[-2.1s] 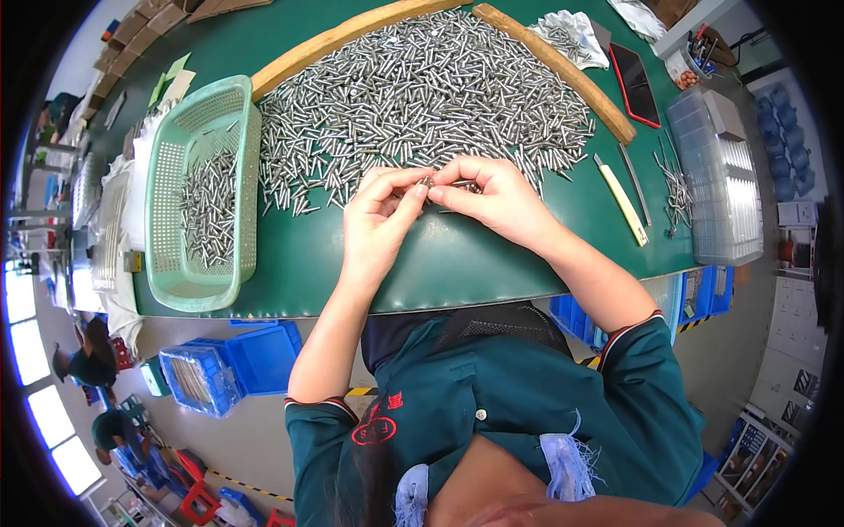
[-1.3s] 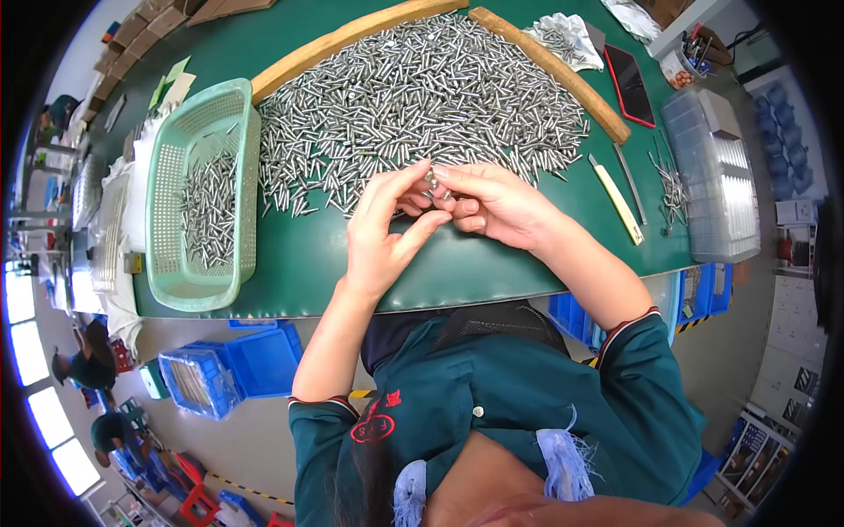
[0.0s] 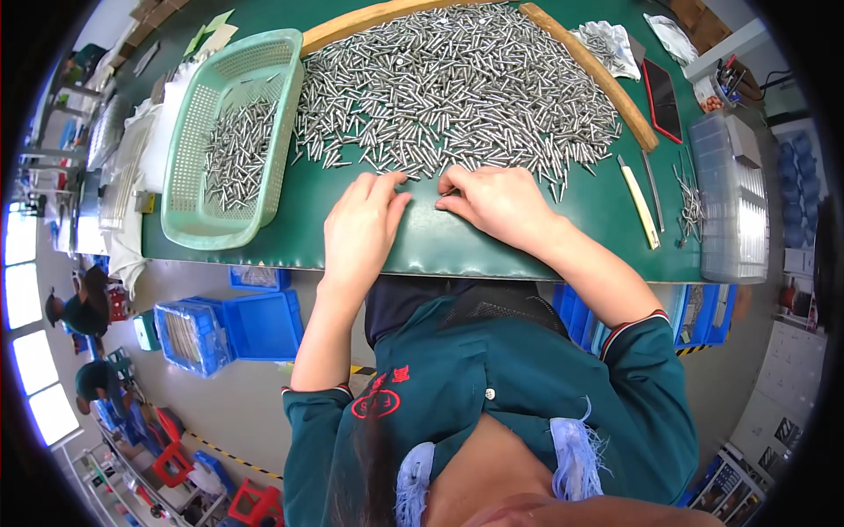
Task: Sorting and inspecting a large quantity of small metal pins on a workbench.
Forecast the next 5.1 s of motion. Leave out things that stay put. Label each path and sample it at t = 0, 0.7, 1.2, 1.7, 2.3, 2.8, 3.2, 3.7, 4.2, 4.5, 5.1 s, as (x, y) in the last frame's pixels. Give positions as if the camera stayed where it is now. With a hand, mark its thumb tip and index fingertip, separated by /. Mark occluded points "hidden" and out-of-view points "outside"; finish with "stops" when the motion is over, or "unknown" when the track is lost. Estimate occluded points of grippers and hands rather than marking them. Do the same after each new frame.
small metal pin: hidden hidden hidden hidden hidden (415, 199) (429, 178) (435, 177) (460, 182) hidden hidden
left hand: (407, 204)/(401, 187) (389, 202)/(384, 188) (433, 182)/(429, 168) (430, 189)/(425, 177) (407, 191)/(392, 181) (401, 204)/(407, 192) (423, 185)/(422, 168) (430, 187)/(428, 173) (429, 193)/(425, 164) (401, 184)/(395, 169) (403, 204)/(400, 189)
right hand: (445, 204)/(454, 192) (476, 146)/(458, 149) (449, 181)/(440, 180) (448, 186)/(435, 182) (476, 138)/(463, 164) (463, 148)/(457, 175) (445, 180)/(436, 190) (448, 172)/(441, 189) (464, 159)/(455, 180) (471, 140)/(472, 178) (437, 207)/(429, 190)

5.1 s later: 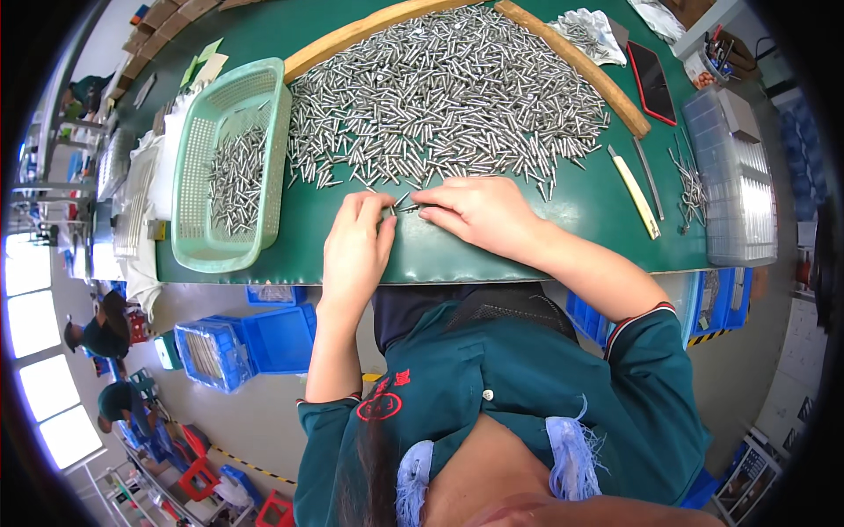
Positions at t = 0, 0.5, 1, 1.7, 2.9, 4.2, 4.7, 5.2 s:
small metal pin: (401, 199) (401, 199) (399, 201) (398, 194) (422, 186) hidden hidden hidden
left hand: (396, 217)/(391, 203) (383, 211)/(379, 197) (396, 209)/(390, 200) (394, 207)/(397, 188) (421, 199)/(409, 168) (413, 254)/(415, 232) (376, 208)/(368, 193) (374, 200)/(363, 191)
right hand: (428, 217)/(419, 201) (433, 208)/(439, 199) (438, 181)/(433, 188) (431, 190)/(426, 191) (433, 181)/(428, 203) (476, 127)/(448, 127) (485, 110)/(473, 134) (473, 124)/(451, 136)

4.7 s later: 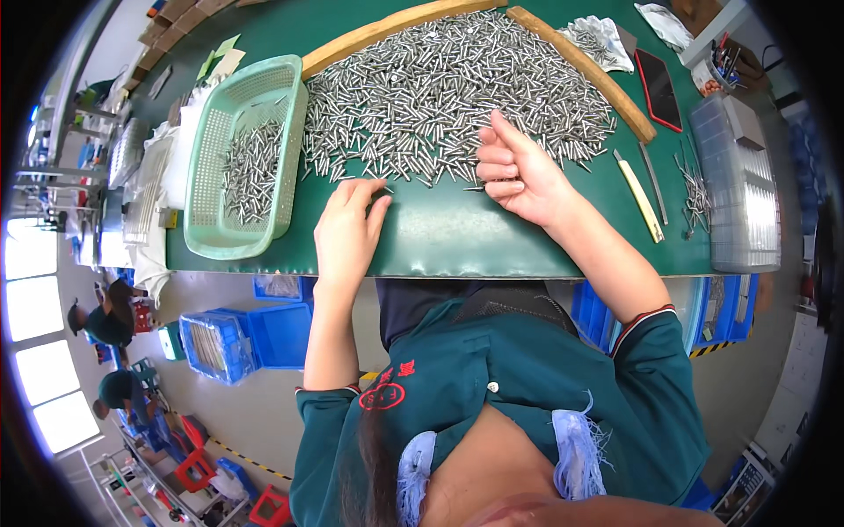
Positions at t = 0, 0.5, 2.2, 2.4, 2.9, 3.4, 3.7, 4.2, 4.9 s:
small metal pin: hidden (391, 183) (460, 145) (458, 146) (462, 149) (469, 154) hidden hidden hidden
left hand: (388, 202)/(381, 187) (386, 195)/(377, 185) (452, 155)/(456, 144) (449, 154)/(454, 144) (460, 160)/(460, 139) (473, 169)/(462, 144) (442, 162)/(435, 138) (435, 216)/(426, 211) (424, 202)/(407, 181)
right hand: (497, 111)/(485, 133) (486, 124)/(464, 135) (464, 152)/(460, 164) (462, 155)/(455, 168) (468, 146)/(460, 169) (475, 138)/(459, 163) (484, 125)/(469, 167) (452, 190)/(448, 192) (449, 177)/(445, 195)

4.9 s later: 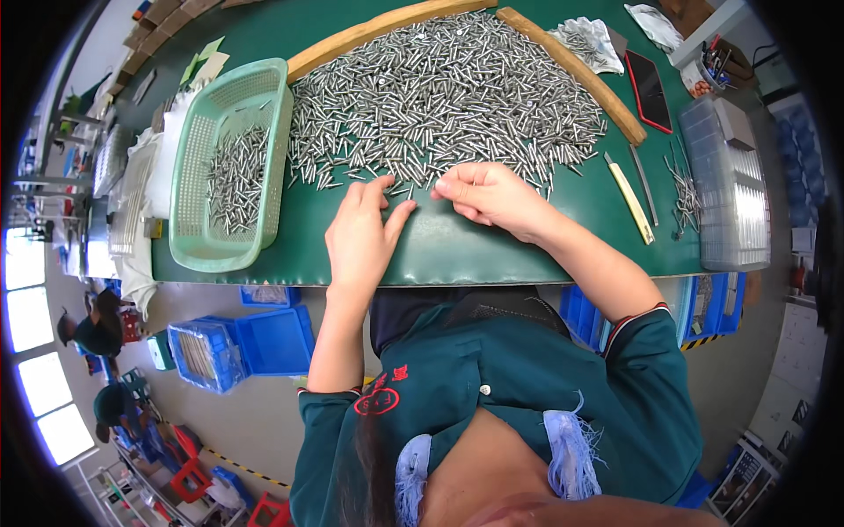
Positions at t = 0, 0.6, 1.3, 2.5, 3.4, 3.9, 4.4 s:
small metal pin: hidden (417, 204) (433, 181) hidden hidden hidden hidden
small metal pin: hidden hidden hidden hidden (382, 194) (426, 188) (428, 187)
left hand: (412, 209)/(394, 188) (409, 211)/(409, 199) (431, 190)/(429, 179) (370, 210)/(372, 202) (377, 198)/(374, 190) (422, 197)/(422, 186) (422, 195)/(422, 186)
right hand: (438, 184)/(434, 202) (449, 168)/(437, 180) (442, 182)/(435, 189) (460, 143)/(443, 167) (454, 150)/(447, 180) (437, 180)/(440, 203) (437, 183)/(445, 206)

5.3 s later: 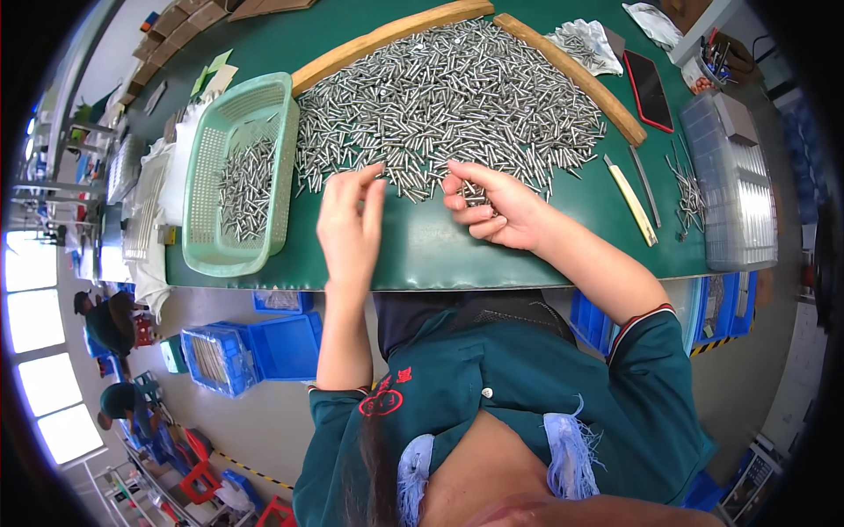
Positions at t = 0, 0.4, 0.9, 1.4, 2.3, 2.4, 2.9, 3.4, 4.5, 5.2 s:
bunch of small metal pins: (475, 196) (472, 200) (472, 209) (469, 209) (468, 212) (468, 213) (468, 215) (470, 201) (471, 207) (460, 200)
small metal pin: hidden hidden (406, 220) (401, 213) (425, 198) (426, 198) (442, 198) (453, 185) hidden hidden
left hand: (382, 190)/(375, 171) (378, 201)/(371, 194) (398, 214)/(399, 200) (396, 221)/(396, 212) (420, 208)/(408, 200) (420, 207)/(408, 200) (442, 213)/(422, 188) (422, 203)/(417, 187) (406, 211)/(397, 205) (419, 211)/(410, 201)
right hand: (452, 165)/(443, 190) (449, 162)/(439, 190) (443, 164)/(451, 210) (441, 170)/(445, 211) (431, 198)/(438, 217) (430, 197)/(439, 219) (441, 178)/(427, 208) (449, 166)/(435, 186) (442, 173)/(436, 192) (432, 205)/(426, 205)

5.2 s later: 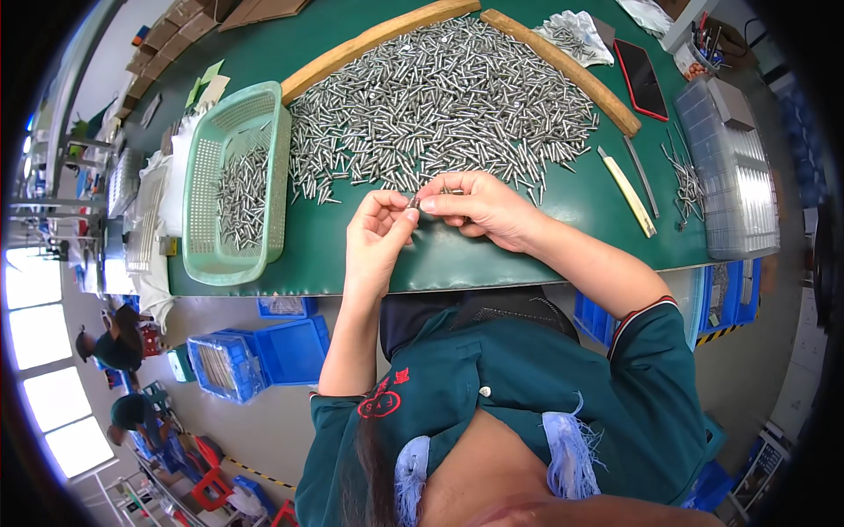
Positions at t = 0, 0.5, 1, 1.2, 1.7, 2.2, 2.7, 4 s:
bunch of small metal pins: (455, 199) (459, 200) (470, 194) (475, 188) (480, 196) (476, 200) (476, 200) hidden
small metal pin: hidden hidden hidden hidden (399, 220) (396, 217) (393, 215) (420, 197)
left hand: (415, 211)/(406, 202) (421, 214)/(410, 207) (386, 192)/(376, 172) (395, 196)/(385, 183) (389, 221)/(391, 210) (386, 205)/(378, 201) (388, 219)/(381, 211) (417, 207)/(416, 198)
right hand: (427, 205)/(421, 205) (426, 200)/(425, 209) (450, 161)/(447, 177) (458, 142)/(455, 175) (458, 140)/(465, 178) (449, 147)/(467, 185) (449, 150)/(464, 185) (427, 201)/(426, 212)

